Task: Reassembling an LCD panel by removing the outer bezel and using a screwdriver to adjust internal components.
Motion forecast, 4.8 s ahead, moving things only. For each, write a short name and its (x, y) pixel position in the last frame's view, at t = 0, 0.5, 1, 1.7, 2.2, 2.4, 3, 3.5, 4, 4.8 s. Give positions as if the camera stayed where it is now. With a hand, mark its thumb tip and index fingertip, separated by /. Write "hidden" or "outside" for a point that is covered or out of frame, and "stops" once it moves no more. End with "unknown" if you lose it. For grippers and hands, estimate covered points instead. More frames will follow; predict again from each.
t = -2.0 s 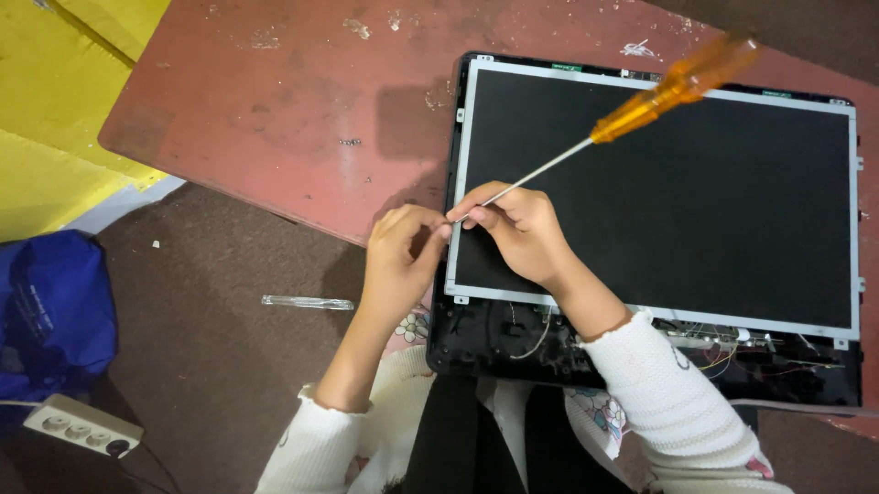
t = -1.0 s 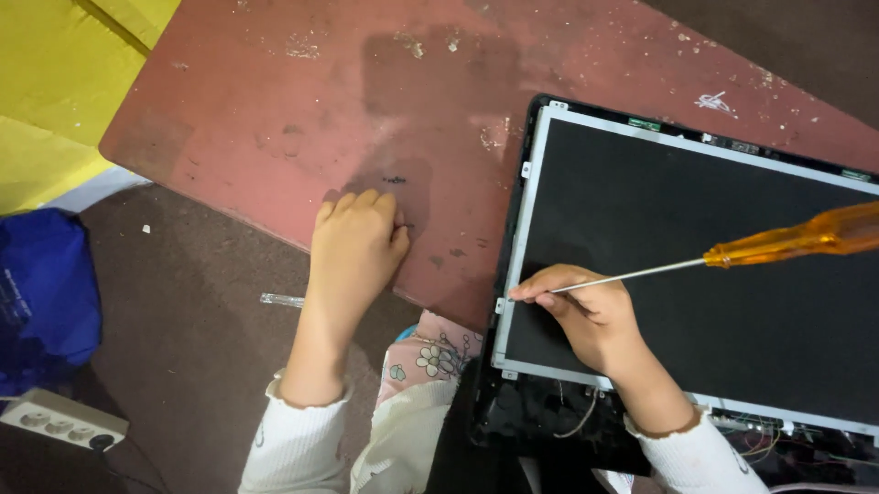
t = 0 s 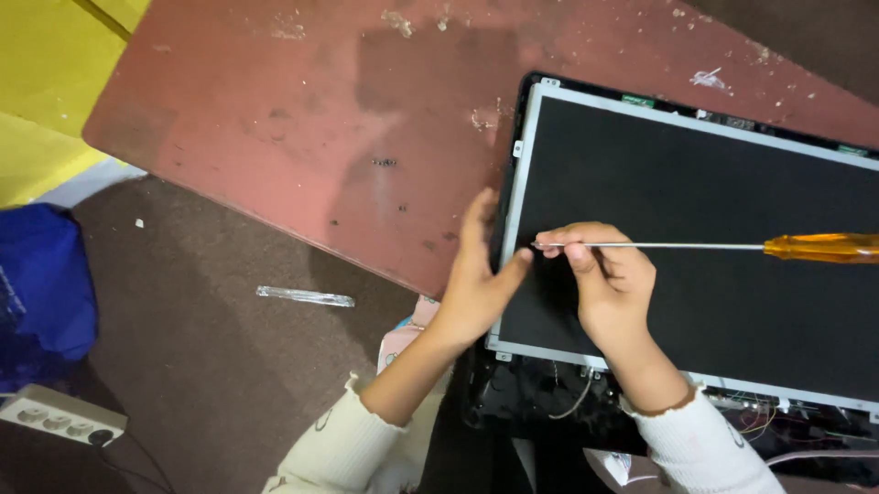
orange-handled screwdriver: (786, 247) (764, 209) (705, 118) (641, 172) (564, 186) (551, 194) (548, 200) (554, 194) (535, 207) (522, 213)
LCD panel in black housing: (707, 274) (711, 293) (718, 316) (728, 322) (753, 356) stops
left hand: (525, 254)/(486, 189) (524, 287)/(486, 229) (545, 347)/(507, 290) (541, 352)/(505, 291) (547, 239)/(566, 164) (562, 245)/(576, 213) (572, 247)/(568, 220) (554, 244)/(556, 217) (549, 247)/(546, 245) (556, 248)/(524, 246)
right hand: (568, 241)/(554, 240) (560, 256)/(545, 256) (548, 223)/(530, 229) (538, 248)/(520, 248) (522, 240)/(509, 258) (522, 246)/(507, 261) (524, 246)/(510, 268) stops

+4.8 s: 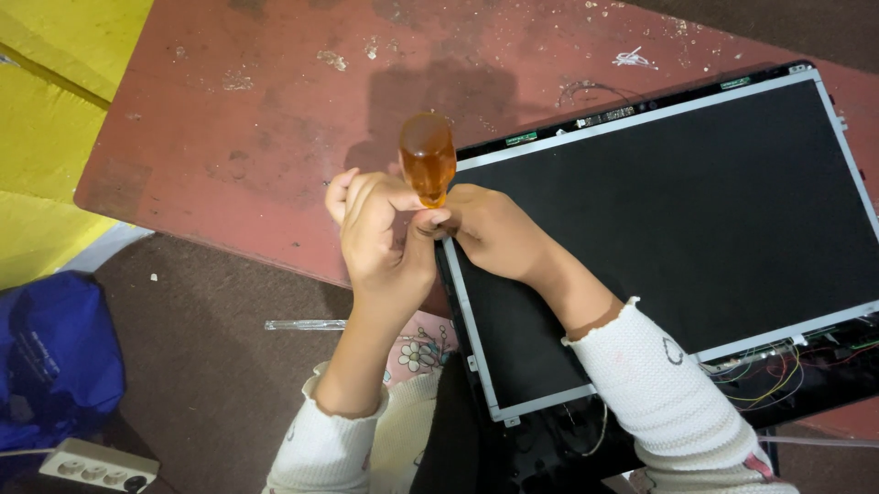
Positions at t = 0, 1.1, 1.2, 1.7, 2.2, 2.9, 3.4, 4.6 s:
orange-handled screwdriver: (430, 178) (454, 179) (464, 185) (429, 176) (418, 174) (438, 182) (428, 200) (473, 197)
left hand: (453, 200)/(428, 205) (467, 201)/(433, 208) (468, 204)/(435, 211) (455, 203)/(424, 212) (455, 205)/(427, 217) (457, 214)/(430, 222) (461, 219)/(430, 227) (455, 225)/(430, 229)
right hand: (454, 216)/(436, 237) (443, 225)/(447, 229) (445, 224)/(447, 230) (444, 220)/(442, 229) (444, 219)/(437, 228) (436, 217)/(439, 228) (436, 215)/(452, 237) (451, 224)/(410, 200)

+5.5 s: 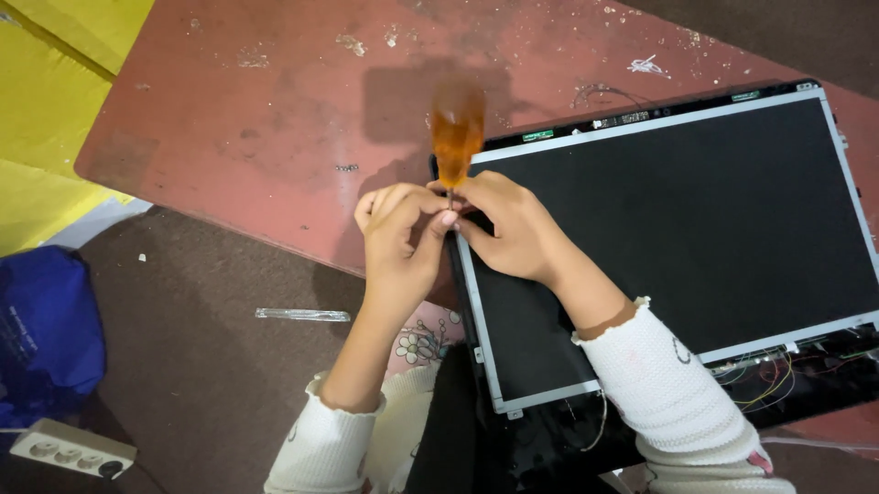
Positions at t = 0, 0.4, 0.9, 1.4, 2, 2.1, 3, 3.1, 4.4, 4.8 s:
orange-handled screwdriver: (455, 159) (360, 145) (500, 179) (477, 123) (457, 157) (445, 158) (451, 187) (452, 181) (470, 191) (481, 128)
left hand: (457, 209)/(455, 211) (458, 203)/(431, 217) (468, 215)/(451, 202) (453, 210)/(455, 180) (455, 205)/(450, 200) (457, 203)/(444, 201) (464, 212)/(448, 208) (452, 211)/(454, 205) (460, 213)/(448, 210) (447, 207)/(451, 187)
right hand: (449, 225)/(445, 203) (450, 224)/(451, 211) (462, 212)/(445, 213) (461, 210)/(453, 217) (455, 221)/(451, 225) (456, 215)/(445, 223) (448, 217)/(446, 222) (454, 216)/(448, 222) (450, 213)/(461, 220) (452, 205)/(463, 226)

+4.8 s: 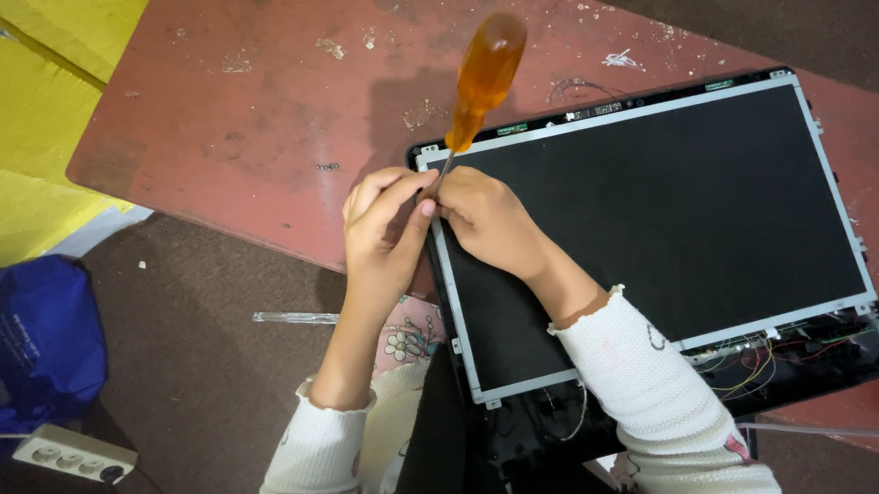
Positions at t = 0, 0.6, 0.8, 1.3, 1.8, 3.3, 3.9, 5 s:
orange-handled screwdriver: (468, 121) (449, 151) (432, 185) (426, 124) (415, 168) (435, 134) (462, 146) (421, 140)
left hand: (435, 200)/(438, 179) (444, 200)/(434, 195) (448, 202)/(424, 201) (433, 197)/(431, 188) (441, 200)/(420, 200) (432, 196)/(432, 190) stops
right hand: (441, 198)/(452, 219) (433, 212)/(429, 211) (437, 207)/(435, 210) (441, 200)/(439, 216) (428, 213)/(431, 217) (430, 212)/(431, 222) (435, 205)/(441, 226) (435, 209)/(429, 215)

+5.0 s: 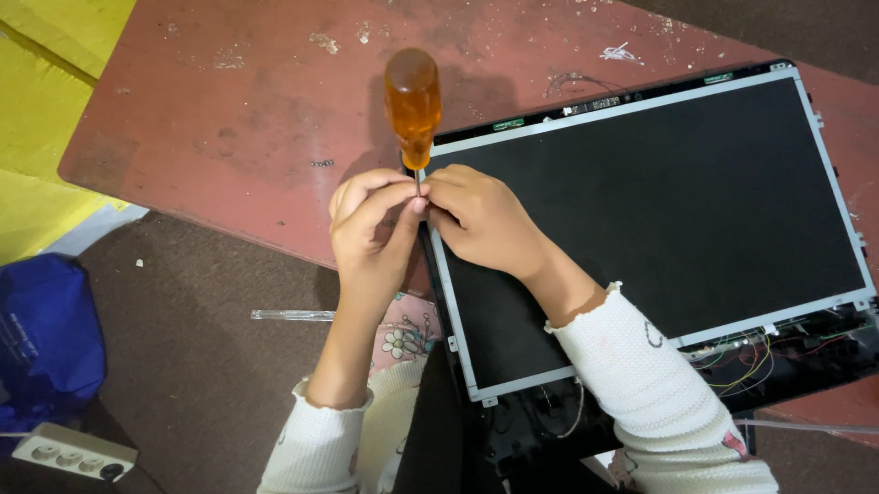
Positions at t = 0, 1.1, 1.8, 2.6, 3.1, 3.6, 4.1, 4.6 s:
orange-handled screwdriver: (415, 137) (317, 243) (485, 36) (561, 28) (560, 66) (551, 65) (579, 23) (607, 28)
LCD panel in black housing: (643, 254) (643, 254) (643, 254) (643, 254) (643, 254) (643, 254) (643, 254) (661, 260)
left hand: (423, 198)/(424, 188) (438, 207)/(401, 215) (436, 205)/(423, 185) (347, 199)/(344, 191) (328, 204)/(324, 196) (325, 204)/(324, 197) (381, 254)/(364, 257) (501, 367)/(468, 364)
right hand: (430, 208)/(424, 213) (428, 203)/(418, 208) (438, 169)/(436, 173) (445, 164)/(445, 172) (441, 174)/(439, 180) (437, 181)/(435, 186) (459, 138)/(466, 147) (492, 165)/(499, 168)

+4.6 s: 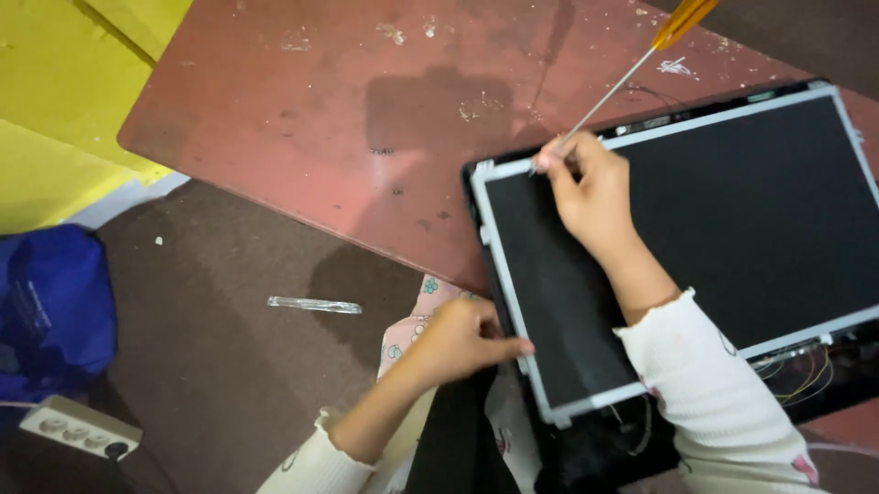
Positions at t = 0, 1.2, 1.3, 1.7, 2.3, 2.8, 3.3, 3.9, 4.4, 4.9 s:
orange-handled screwdriver: (666, 36) (561, 194) (543, 217) (565, 241) (532, 274) (546, 256) (531, 260) (536, 223) (511, 225) (528, 198)
LCD panel in black housing: (683, 268) (695, 281) stops
left hand: (525, 353)/(490, 350) (478, 218)/(495, 175) (506, 207)/(530, 142) (562, 246)/(561, 206) (544, 273)/(544, 246) (516, 256)/(527, 241) (515, 261)/(507, 241) (510, 254)/(520, 233) (513, 253)/(490, 231) (505, 241)/(498, 226)
right hand: (536, 158)/(542, 161) (498, 255)/(485, 251) (497, 254)/(484, 249) (498, 255)/(489, 245) (487, 264)/(482, 251) (495, 256)/(486, 247) (483, 270)/(482, 248) (494, 251)/(481, 245) (485, 255)/(479, 243) (487, 251)/(487, 244)

